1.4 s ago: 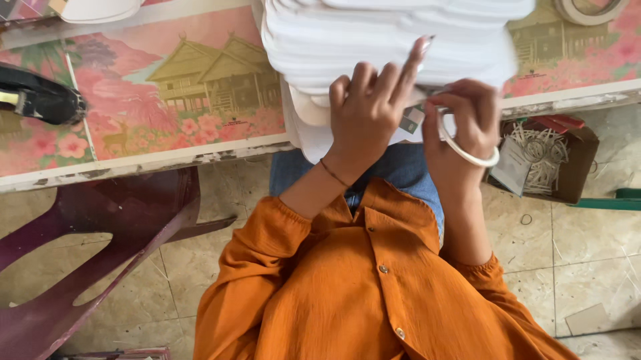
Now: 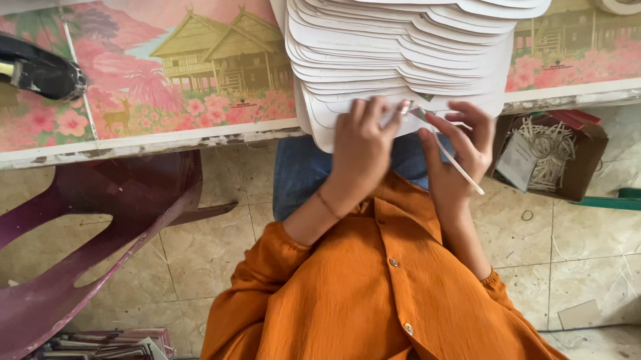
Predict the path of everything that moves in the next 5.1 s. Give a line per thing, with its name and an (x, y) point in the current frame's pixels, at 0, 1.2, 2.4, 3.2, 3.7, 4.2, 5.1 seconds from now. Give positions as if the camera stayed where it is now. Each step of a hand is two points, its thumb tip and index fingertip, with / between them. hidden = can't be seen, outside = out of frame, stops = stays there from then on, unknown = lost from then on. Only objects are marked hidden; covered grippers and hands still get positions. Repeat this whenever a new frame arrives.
thin white tape roll: (453, 160) (428, 151) (477, 141) (480, 137) (466, 167) (407, 170) (523, 138)
stack of white die-cut cardboard sheets: (399, 58) (398, 60) (402, 51) (402, 53) (399, 59) (399, 63) (427, 37)
small dark cutter blade: (406, 107) (329, 88) (362, 94) (403, 100) (413, 105) (337, 97) (387, 96)
left hand: (383, 121)/(403, 109) (338, 140)/(324, 85) (365, 141)/(359, 90) (392, 113)/(405, 92) (398, 119)/(413, 98) (347, 149)/(336, 94) (463, 42)/(489, 17)
right hand: (422, 125)/(430, 112) (375, 146)/(384, 139) (421, 123)/(438, 121) (433, 103)/(445, 105) (428, 128)/(435, 128) (353, 143)/(364, 145) (468, 78)/(488, 83)

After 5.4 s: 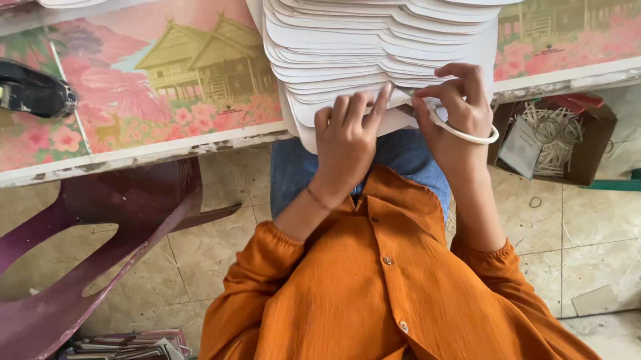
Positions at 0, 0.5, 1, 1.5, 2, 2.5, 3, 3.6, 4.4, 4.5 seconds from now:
thin white tape roll: (464, 124) (443, 154) (458, 136) (459, 162) (401, 160) (428, 153) (473, 137) (462, 126) (392, 162) (389, 165)
small dark cutter blade: (389, 92) (397, 98) (393, 105) (354, 98) (314, 91) (321, 90) (408, 84) (390, 102) (316, 97) (311, 96)
left hand: (369, 100)/(390, 84) (388, 108)/(398, 96) (385, 123)/(391, 112) (392, 111)/(393, 117) (325, 145)/(310, 88) (335, 147)/(316, 88) (396, 131)/(404, 83) (379, 115)/(389, 96) (322, 146)/(312, 94) (328, 149)/(307, 91)
right hand: (418, 94)/(419, 96) (401, 121)/(405, 117) (413, 96)/(420, 95) (420, 116)/(420, 119) (349, 145)/(351, 142) (380, 127)/(388, 128) (416, 102)/(435, 109) (420, 94)/(420, 93) (339, 146)/(342, 143) (338, 144)/(341, 143)

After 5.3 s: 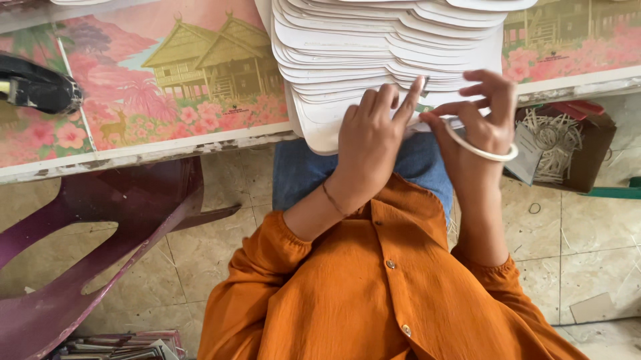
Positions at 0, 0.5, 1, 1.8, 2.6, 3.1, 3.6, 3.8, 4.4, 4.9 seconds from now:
thin white tape roll: (480, 140) (474, 125) (464, 159) (423, 154) (513, 130) (472, 136) (443, 155) (404, 159) (465, 138) (517, 127)
stack of white die-cut cardboard sheets: (388, 57) (390, 55) (389, 55) (387, 72) (417, 83) (390, 77) (390, 76) (389, 77) (388, 71) (421, 50)
small dark cutter blade: (425, 84) (400, 87) (369, 88) (325, 89) (376, 102) (407, 109) (362, 92) (332, 98) (351, 100) (377, 102)
left hand: (406, 121)/(420, 83) (372, 102)/(398, 78) (409, 113)/(415, 92) (343, 145)/(321, 87) (442, 52)/(428, 51) (386, 129)/(405, 105) (339, 125)/(355, 88) (329, 136)/(328, 94) (351, 138)/(343, 97) (428, 26)/(460, 16)
right hand: (423, 105)/(442, 109) (428, 95)/(431, 98) (420, 122)/(428, 119) (372, 138)/(381, 128) (466, 72)/(480, 83) (426, 104)/(431, 108) (396, 130)/(398, 127) (355, 144)/(359, 145) (412, 116)/(426, 121) (464, 71)/(478, 75)

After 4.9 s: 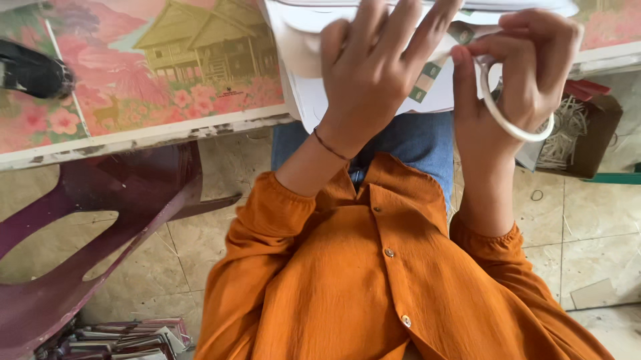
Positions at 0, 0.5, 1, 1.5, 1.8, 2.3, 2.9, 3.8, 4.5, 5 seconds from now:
thin white tape roll: (515, 100) (470, 106) (427, 134) (422, 132) (459, 119) (497, 109) (459, 114) (389, 146) (474, 119) (466, 96)
stack of white die-cut cardboard sheets: (416, 22) (385, 41) (384, 43) (382, 43) (384, 38) (410, 3) (384, 35) (382, 40) (383, 35) (384, 32)
small dark cutter blade: (373, 84) (401, 85) (351, 74) (322, 77) (357, 66) (376, 74) (402, 85) (315, 74) (413, 62) (388, 64)
left hand: outside (380, 105)/(400, 80) (336, 112)/(346, 81) (335, 132)/(317, 75) (360, 116)/(347, 61) outside (394, 101)/(403, 83) (336, 132)/(309, 70) (405, 116)/(408, 62) (379, 87)/(386, 55)
right hand: (460, 41)/(475, 46) (424, 77)/(427, 79) (378, 116)/(381, 110) (373, 112)/(380, 110) (410, 102)/(421, 105) (451, 54)/(461, 57) (416, 84)/(422, 83) (341, 129)/(349, 126) (417, 94)/(431, 91) (419, 77)/(423, 80)

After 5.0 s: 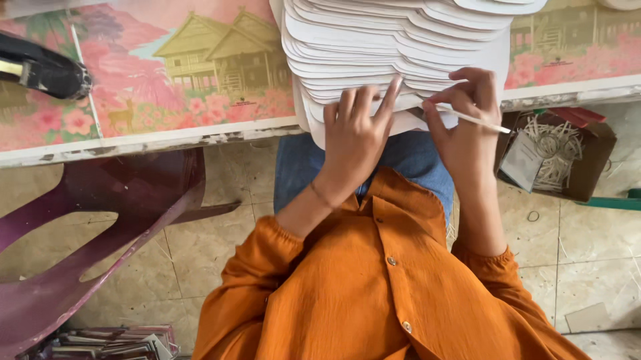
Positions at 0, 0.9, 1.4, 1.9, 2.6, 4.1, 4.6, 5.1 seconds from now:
thin white tape roll: (473, 119) (402, 148) (402, 151) (464, 138) (514, 121) (400, 160) (468, 137) (477, 123)
stack of white die-cut cardboard sheets: (397, 56) (396, 56) (396, 57) (397, 57) (415, 24) (397, 55) (396, 53) (399, 46)
small dark cutter blade: (400, 85) (339, 93) (332, 89) (336, 91) hidden (334, 90) (403, 89) (429, 51)
left hand: (389, 106)/(398, 77) (336, 142)/(336, 90) (338, 140)/(329, 86) (346, 145)/(331, 86) (436, 26)/(508, 17) (342, 146)/(330, 85) (388, 133)/(395, 98) (374, 71)/(423, 46)
right hand: (428, 99)/(432, 102) (358, 141)/(362, 138) (357, 141)/(362, 141) (411, 118)/(427, 121) (471, 65)/(488, 74) (360, 135)/(365, 133) (420, 118)/(435, 119) (437, 93)/(440, 93)

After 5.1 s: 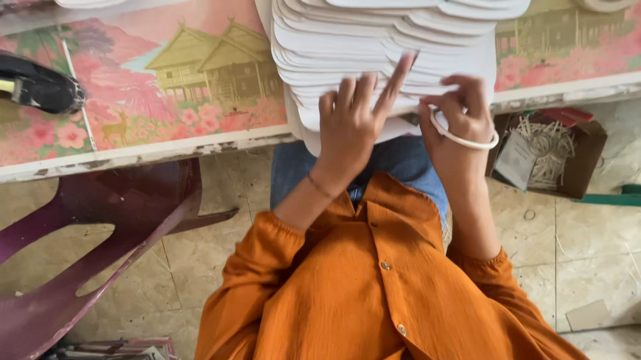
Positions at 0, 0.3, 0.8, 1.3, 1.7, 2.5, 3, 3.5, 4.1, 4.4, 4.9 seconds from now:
thin white tape roll: (465, 128) (459, 138) (448, 158) (444, 164) (432, 163) (450, 149) (482, 138) (467, 137) (425, 160) (394, 162) (459, 140)
small dark cutter blade: (414, 60) (397, 117) (369, 117) (357, 104) (348, 94) (326, 103) (403, 76) (392, 114) (357, 102) (320, 100) (350, 96)
left hand: (362, 80)/(407, 56) (384, 134)/(395, 116) (346, 129)/(369, 115) (400, 125)/(404, 113) (335, 131)/(345, 98) (337, 152)/(322, 101) (381, 97)/(400, 67) (383, 127)/(394, 109) (341, 139)/(353, 107) (335, 148)/(317, 96) (349, 141)/(347, 90)
right hand: (424, 100)/(427, 100) (415, 114)/(421, 111) (415, 118)/(420, 114) (413, 127)/(414, 127) (390, 135)/(394, 130) (401, 130)/(413, 128) (419, 111)/(437, 110) (421, 111)/(425, 104) (376, 140)/(379, 133) (346, 145)/(351, 144) (411, 122)/(424, 121)

